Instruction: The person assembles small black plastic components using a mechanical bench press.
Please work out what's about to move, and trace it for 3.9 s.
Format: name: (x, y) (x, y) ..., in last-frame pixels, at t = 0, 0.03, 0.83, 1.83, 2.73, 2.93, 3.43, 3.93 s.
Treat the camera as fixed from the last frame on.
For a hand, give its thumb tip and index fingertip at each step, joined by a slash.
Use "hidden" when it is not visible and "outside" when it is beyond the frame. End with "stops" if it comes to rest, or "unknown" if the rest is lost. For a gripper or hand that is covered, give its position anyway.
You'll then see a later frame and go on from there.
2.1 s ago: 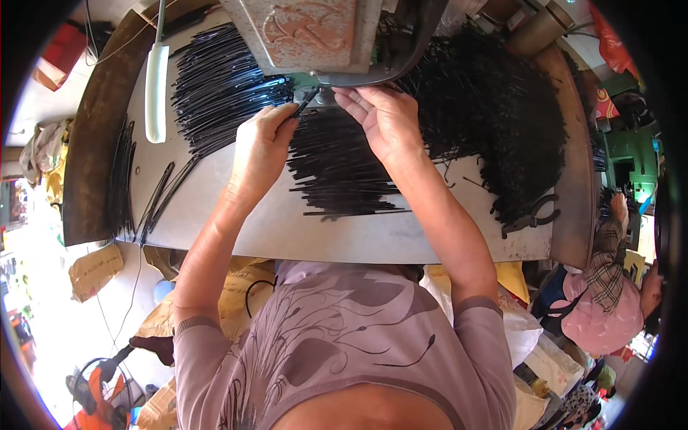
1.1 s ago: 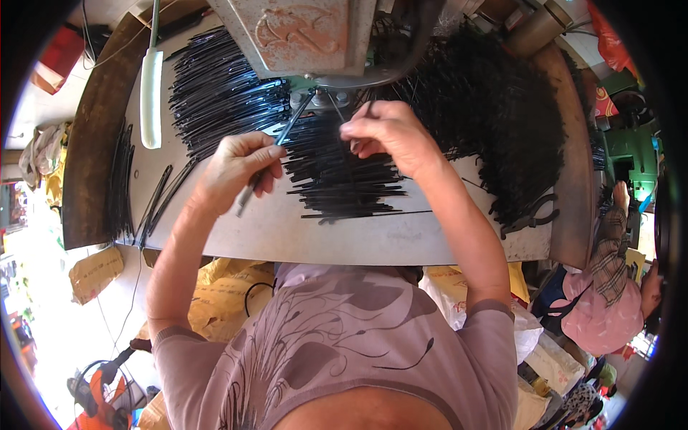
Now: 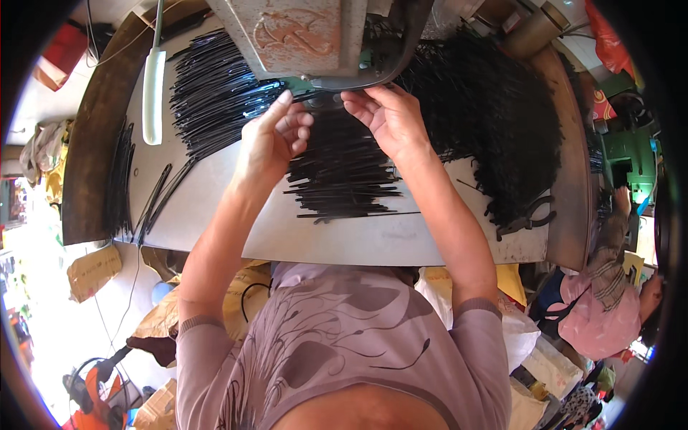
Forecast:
black folding rib strip: (301, 98) (301, 98) (303, 95) (300, 94) (281, 165) (277, 164) (284, 161) (285, 160)
left hand: (291, 101)/(302, 112) (286, 93)/(298, 103) (289, 88)/(297, 98) (285, 90)/(295, 99) (303, 123)/(305, 117) (296, 121)/(298, 114) (304, 120)/(305, 112) (305, 117)/(303, 120)
right hand: (369, 82)/(361, 80) (368, 81)/(361, 79) (368, 81)/(361, 83) (410, 79)/(404, 81) (333, 102)/(334, 111) (326, 102)/(325, 110) stops

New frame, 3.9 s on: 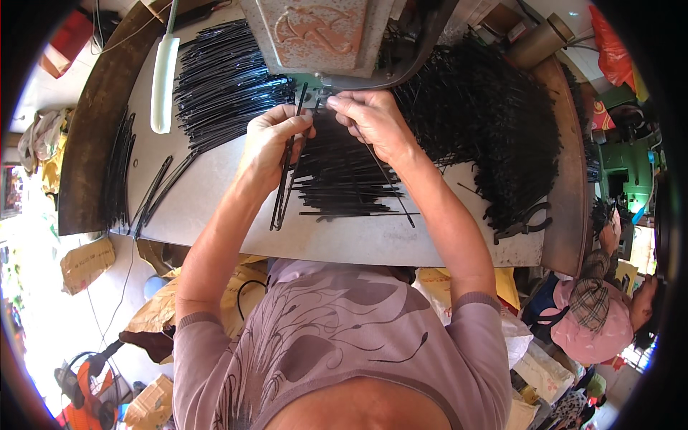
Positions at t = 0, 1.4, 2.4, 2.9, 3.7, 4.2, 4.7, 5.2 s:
black folding rib strip: (288, 157) (305, 153) (161, 156) hidden hidden hidden hidden hidden
long thin black rod: (380, 167) (336, 173) hidden hidden hidden hidden hidden hidden
short black rib strip: hidden hidden hidden hidden (342, 182) (312, 164) (314, 138) (324, 129)
thin black hooked wire: hidden hidden hidden hidden hidden hidden (360, 138) (334, 134)
left hand: (310, 115)/(308, 117) (321, 110)/(310, 114) (152, 185)/(150, 172) (181, 131)/(179, 117) (328, 197)/(343, 176) (312, 162)/(310, 141) (314, 141)/(324, 134) (324, 117)/(329, 128)
right hand: (333, 100)/(333, 109) (327, 102)/(324, 114) (420, 111)/(415, 113) (444, 116)/(439, 118) (399, 130)/(402, 129) (420, 129)/(421, 128) (381, 147)/(384, 151) (339, 143)/(338, 143)

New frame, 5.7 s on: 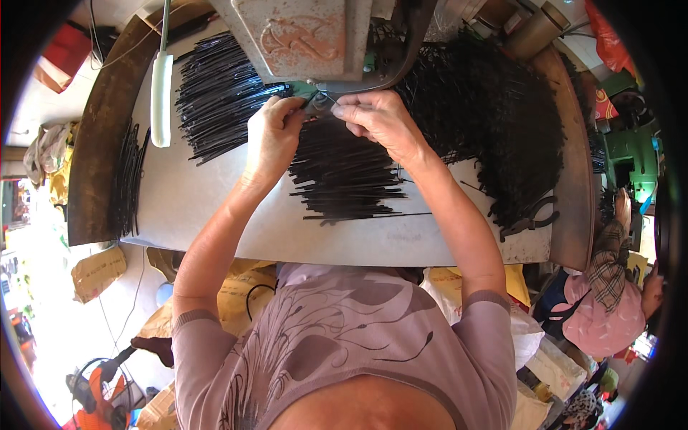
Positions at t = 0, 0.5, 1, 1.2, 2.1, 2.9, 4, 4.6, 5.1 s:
short black rib strip: (304, 104) (308, 104) (312, 118) (334, 131) outside hidden hidden (374, 93) (391, 98)
black folding rib strip: hidden hidden hidden (269, 119) (239, 126) (255, 117) (298, 111) stops
left hand: (300, 111)/(300, 100) (307, 111)/(308, 102) (315, 134)/(315, 125) (269, 138)/(270, 131) (231, 142)/(232, 135) (242, 139)/(243, 131) (293, 126)/(293, 115) stops
right hand: (338, 108)/(335, 113) (337, 107)/(332, 114) (321, 111)/(319, 122) (332, 115)/(329, 127) (467, 6)/(455, 8) unknown

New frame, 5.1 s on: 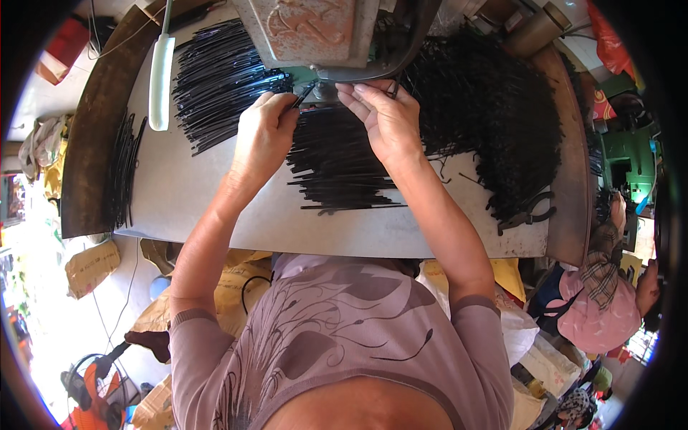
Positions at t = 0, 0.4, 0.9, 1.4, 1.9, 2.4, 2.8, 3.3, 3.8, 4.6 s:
short black rib strip: (391, 88) (384, 88) (374, 88) (365, 88) (330, 111) (359, 128) (371, 126) (400, 104) (365, 84) hidden
black folding rib strip: (300, 99) (302, 99) (302, 99) (279, 108) (292, 169) (333, 158) (326, 158) (343, 112) (318, 87) (309, 82)
left hand: (296, 111)/(295, 102) (298, 109)/(296, 96) (298, 109)/(298, 97) (271, 115)/(268, 118) (305, 145)/(305, 160) (327, 165)/(323, 170) (270, 150)/(274, 128) (270, 160)/(275, 131) (297, 140)/(295, 127) (297, 77)/(304, 82)

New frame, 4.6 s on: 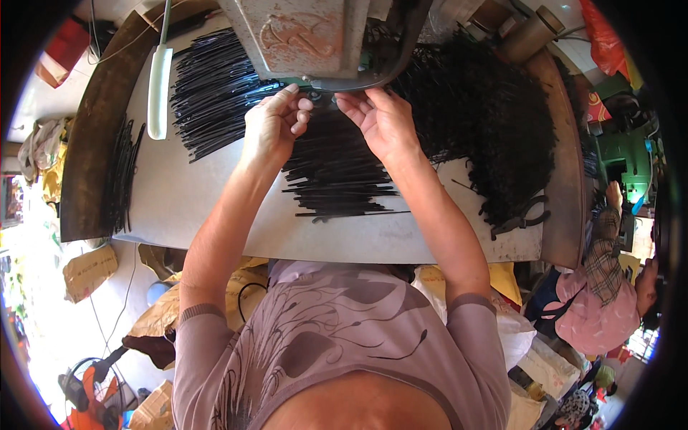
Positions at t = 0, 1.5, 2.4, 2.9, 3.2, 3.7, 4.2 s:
black folding rib strip: (304, 91) (293, 154) (280, 161) (281, 160) (281, 160) (291, 157) (293, 155)
long thin black rod: hidden (443, 104) (380, 163) (375, 162) (367, 165) (338, 171) (324, 171)
left hand: (293, 86)/(299, 92) (310, 121)/(310, 121) (305, 130)/(304, 110) (306, 128)/(306, 110) (302, 127)/(302, 120) (308, 119)/(306, 130) (310, 116)/(302, 120)
right hand: (369, 79)/(360, 81) (452, 117)/(452, 112) (326, 101)/(326, 109) (323, 98)/(327, 106) (325, 103)/(326, 110) (316, 107)/(317, 115) (317, 105)/(316, 116)

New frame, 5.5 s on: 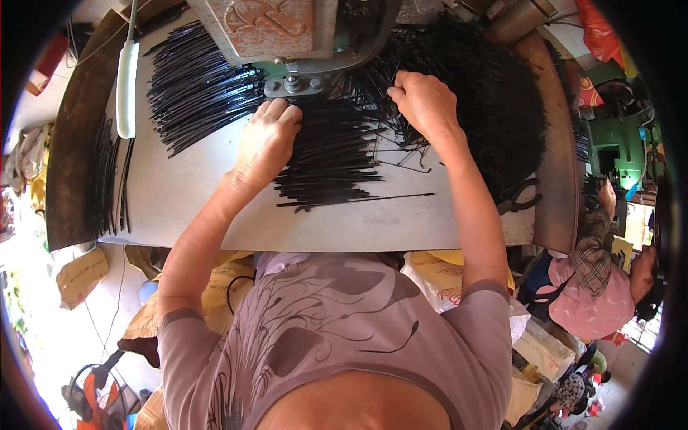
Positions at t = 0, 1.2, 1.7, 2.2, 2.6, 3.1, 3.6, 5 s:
short black rib strip: hidden (270, 106) (274, 92) (276, 89) (276, 87) (278, 86) (319, 110) (356, 73)
thin black hooked wire: hidden (298, 99) (300, 83) (298, 82) (300, 82) (298, 82) hidden hidden
black folding rib strip: hidden hidden hidden hidden hidden hidden (237, 105) (274, 92)
left hand: (294, 127)/(297, 118) (258, 124)/(264, 115) (267, 102)/(270, 86) (274, 100)/(277, 88) (271, 97)/(274, 85) (271, 96)/(275, 83) (246, 126)/(244, 121) (267, 109)/(269, 92)
right hand: (395, 89)/(403, 89) (318, 99)/(317, 105) (309, 88)/(305, 93) (308, 86)/(302, 89) (309, 84)/(305, 91) (305, 85)/(302, 92) (319, 86)/(313, 98) (336, 69)/(331, 64)

